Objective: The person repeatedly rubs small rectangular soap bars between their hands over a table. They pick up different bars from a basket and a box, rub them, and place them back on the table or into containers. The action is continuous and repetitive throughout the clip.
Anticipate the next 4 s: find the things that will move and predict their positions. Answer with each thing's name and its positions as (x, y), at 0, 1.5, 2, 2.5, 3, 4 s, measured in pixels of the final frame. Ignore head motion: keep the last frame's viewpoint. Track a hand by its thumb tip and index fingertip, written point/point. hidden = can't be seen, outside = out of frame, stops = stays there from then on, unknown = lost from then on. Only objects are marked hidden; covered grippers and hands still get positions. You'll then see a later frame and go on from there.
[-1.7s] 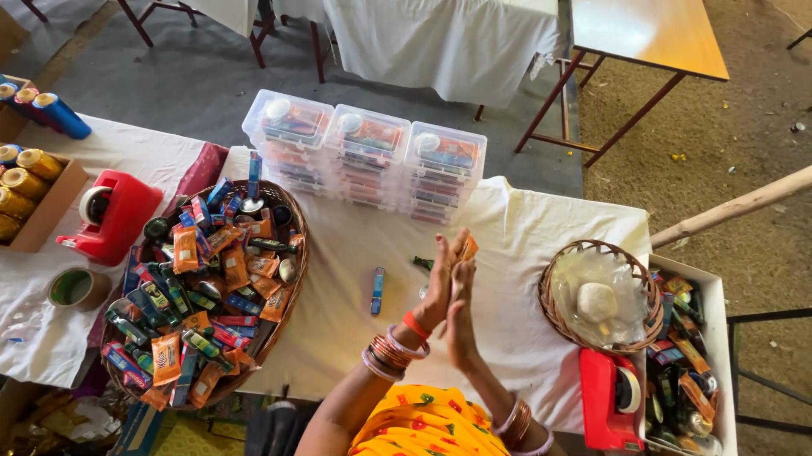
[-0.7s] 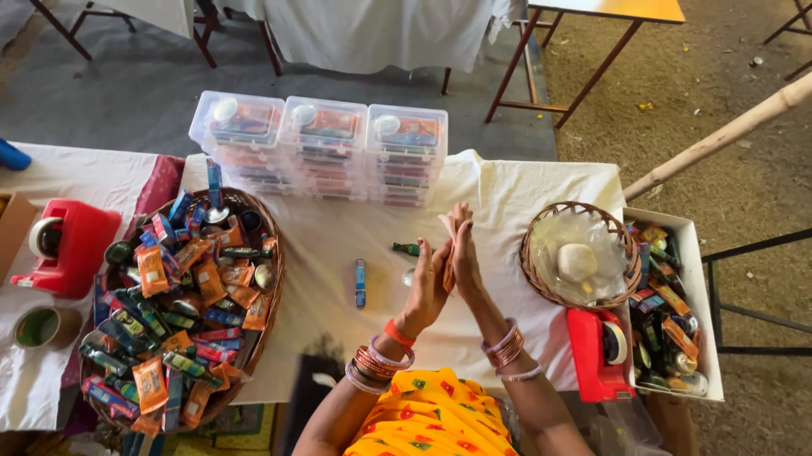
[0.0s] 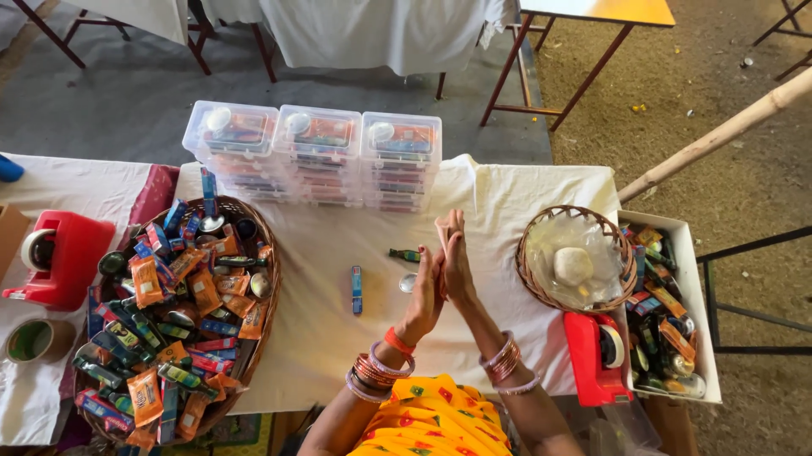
orange soap packet: (443, 279) (434, 241) (437, 245) (447, 268) (443, 261) (437, 248)
pink wiping cloth: (443, 231) hidden (447, 247) (451, 234) (438, 240) (425, 295)
left hand: (422, 249)/(456, 248) (401, 237)/(426, 224) (414, 243)/(444, 230) (423, 253)/(456, 243) (416, 247)/(448, 236) (408, 237)/(442, 235)
right hand: (458, 240)/(456, 210) (432, 291)/(435, 252) (450, 257)/(446, 233) (458, 250)/(456, 223) (436, 262)/(445, 225) (431, 294)/(440, 259)

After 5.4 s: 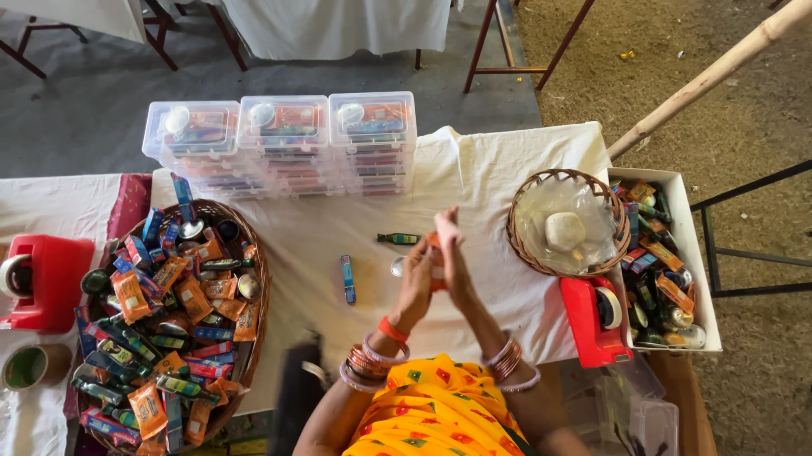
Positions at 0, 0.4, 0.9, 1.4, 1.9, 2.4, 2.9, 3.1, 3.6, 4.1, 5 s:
orange soap packet: (435, 261) (414, 236) (427, 282) (422, 267) (415, 250) (408, 234) (406, 239) (407, 239) (411, 238) (418, 277) (383, 238)
pink wiping cloth: (445, 231) (424, 267) (435, 242) (428, 236) (420, 239) (405, 271) (412, 265) (409, 257) (421, 260) (425, 239) (397, 287)
left hand: (429, 244)/(437, 231) (405, 234)/(405, 221) (414, 240)/(432, 228) (408, 245)/(424, 236) (407, 243)/(425, 229) (395, 234)/(413, 220) (385, 236)/(415, 222) (384, 236)/(414, 221) (390, 236)/(417, 222) (401, 232)/(427, 218) (361, 227)/(385, 209)
right hand: (450, 241)/(447, 212) (439, 274)/(427, 246) (449, 253)/(449, 222) (425, 249)/(421, 223) (417, 252)/(411, 222) (404, 284)/(403, 246) (408, 275)/(410, 242) (409, 273)/(405, 238) (418, 264)/(416, 237) (418, 251)/(412, 224) (396, 293)/(392, 251)

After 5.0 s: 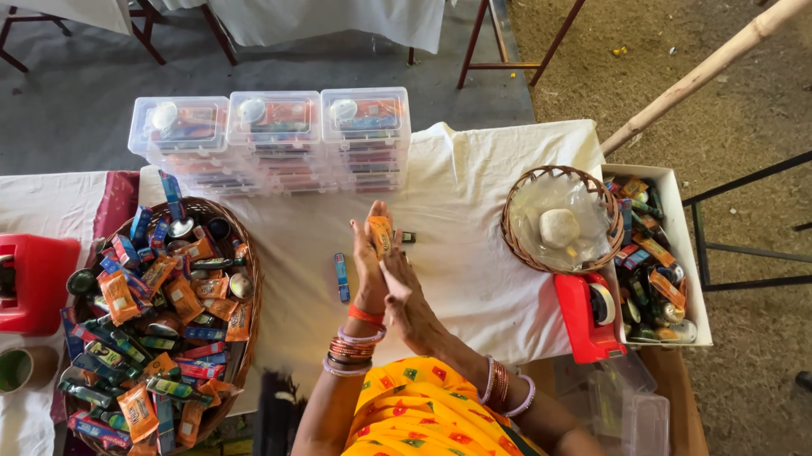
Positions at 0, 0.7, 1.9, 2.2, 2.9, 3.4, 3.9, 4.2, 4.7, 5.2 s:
orange soap packet: (379, 236) (394, 237) (419, 258) (408, 247) (407, 246) (431, 285) (435, 282) (407, 241) (457, 287) (463, 301)
pink wiping cloth: (393, 285) (406, 276) (462, 238) (426, 256) (422, 279) (437, 237) (444, 229) (425, 266) (446, 283) (452, 295)
left hand: (357, 224)/(382, 207) (380, 226)/(387, 207) (417, 243)/(422, 223) (407, 228)/(406, 208) (399, 232)/(387, 205) (421, 252)/(429, 237) (423, 248)/(433, 229) (410, 244)/(401, 214) (452, 322)/(459, 318) (400, 351)/(421, 334)
right hand: (393, 292)/(389, 249) (405, 282)/(400, 240) (480, 232)/(463, 225) (438, 265)/(423, 238) (436, 273)/(419, 244) (444, 247)/(427, 235) (440, 249)/(438, 227) (426, 266)/(414, 246) (469, 269)/(458, 267) (480, 283)/(465, 278)

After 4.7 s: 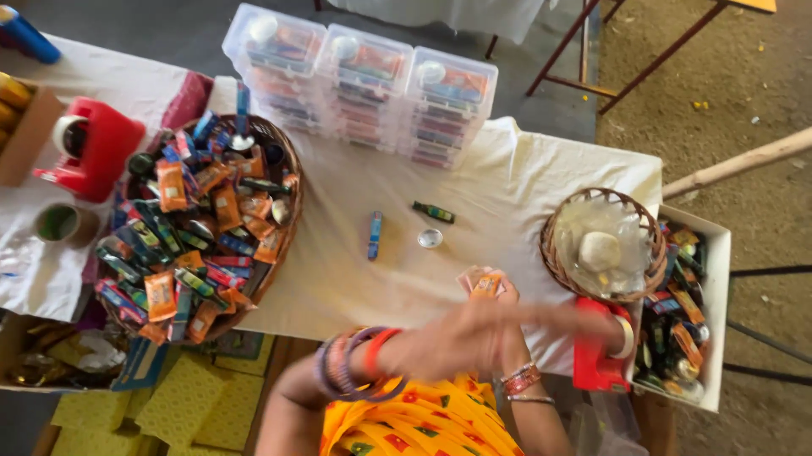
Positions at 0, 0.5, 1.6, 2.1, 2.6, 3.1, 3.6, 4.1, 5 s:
small blue and red carton: (374, 236) (374, 236) (374, 236) (374, 236) (379, 224) (434, 242) (444, 261) (439, 213) (453, 253)
pink wiping cloth: (473, 279) (474, 292) (482, 279) (501, 279) (521, 278) (474, 223) (468, 221) (441, 244) (488, 212)
left hand: (513, 311)/(513, 311) (498, 318)/(506, 310) (519, 375)/(545, 340) (476, 311)/(512, 279) (389, 239)/(374, 209) (425, 226)/(436, 215) (442, 237)/(454, 224) (428, 219)/(438, 201) (443, 244)/(450, 231)
right hand: (500, 272)/(489, 266) (505, 289)/(492, 279) (512, 282)/(497, 268) (511, 285)/(503, 277) (539, 274)/(527, 261) (479, 230)/(471, 215) (457, 234)/(465, 206) (436, 259)/(439, 222) (478, 227)/(491, 197)

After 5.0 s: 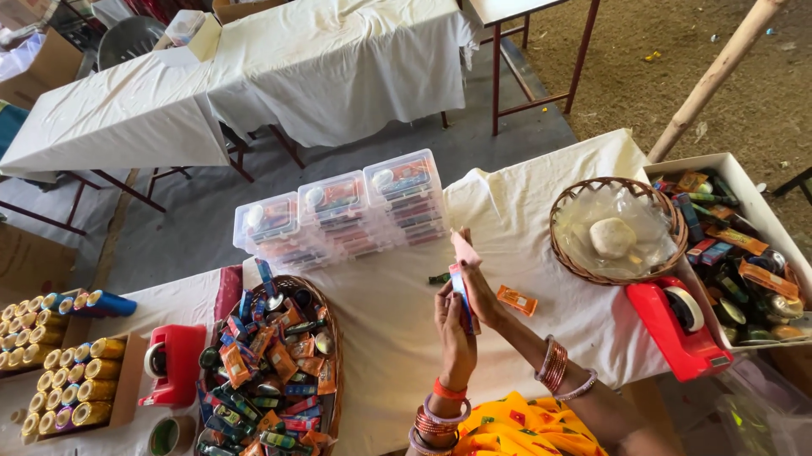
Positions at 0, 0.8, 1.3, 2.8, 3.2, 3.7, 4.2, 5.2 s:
small blue and red carton: (462, 298) (439, 290) (476, 310) (428, 292) (475, 306) (445, 290) (432, 295) (473, 321)
pink wiping cloth: (464, 250) (454, 302) (477, 264) (448, 320) (472, 262) (454, 309) (448, 323) (470, 273)
left hand: (450, 295)/(453, 280) (439, 296)/(429, 273) (464, 302)/(464, 281) (425, 294)/(414, 274) (462, 307)/(462, 286) (438, 298)/(436, 280) (431, 305)/(431, 288) (459, 318)/(459, 295)
right hand: (460, 266)/(462, 236) (455, 314)/(448, 280) (478, 278)/(476, 252) (454, 331)/(440, 298) (471, 278)/(464, 255) (453, 325)/(447, 293) (451, 336)/(441, 302) (467, 287)/(464, 260)

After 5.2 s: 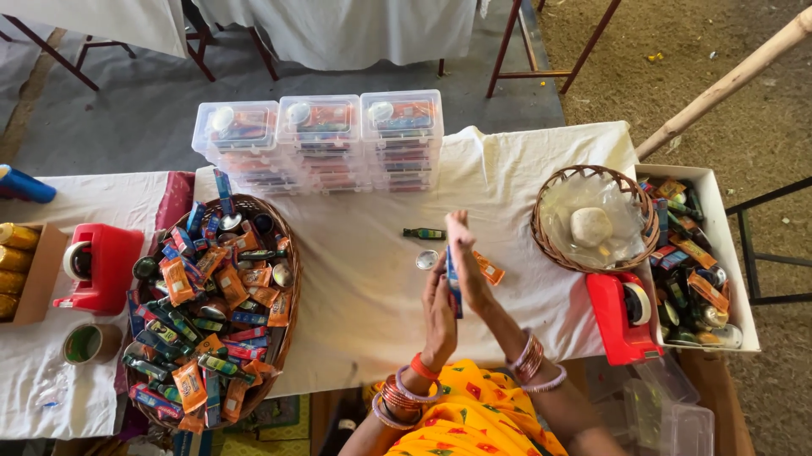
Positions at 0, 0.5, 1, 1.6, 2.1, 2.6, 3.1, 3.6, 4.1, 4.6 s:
small blue and red carton: (453, 281) (418, 250) (409, 254) (416, 249) (458, 282) (429, 265) (416, 254) (434, 263) (459, 287) (419, 247)
pink wiping cloth: (459, 233) (429, 268) (431, 281) (433, 263) (468, 232) (440, 258) (437, 284) (447, 244) (463, 230) (430, 273)
left hand: (439, 275)/(442, 253) (417, 259)/(416, 244) (403, 250)/(406, 234) (418, 257)/(410, 236) (448, 273)/(449, 255) (424, 269)/(426, 254) (408, 255)/(407, 239) (432, 271)/(429, 247) (448, 281)/(442, 256) (414, 259)/(406, 233)
right hand: (455, 246)/(454, 219) (439, 275)/(433, 246) (433, 289)/(422, 257) (439, 272)/(433, 244) (467, 239)/(468, 215) (438, 276)/(436, 250) (441, 296)/(430, 265) (453, 257)/(440, 245) (462, 243)/(457, 216) (431, 291)/(425, 257)

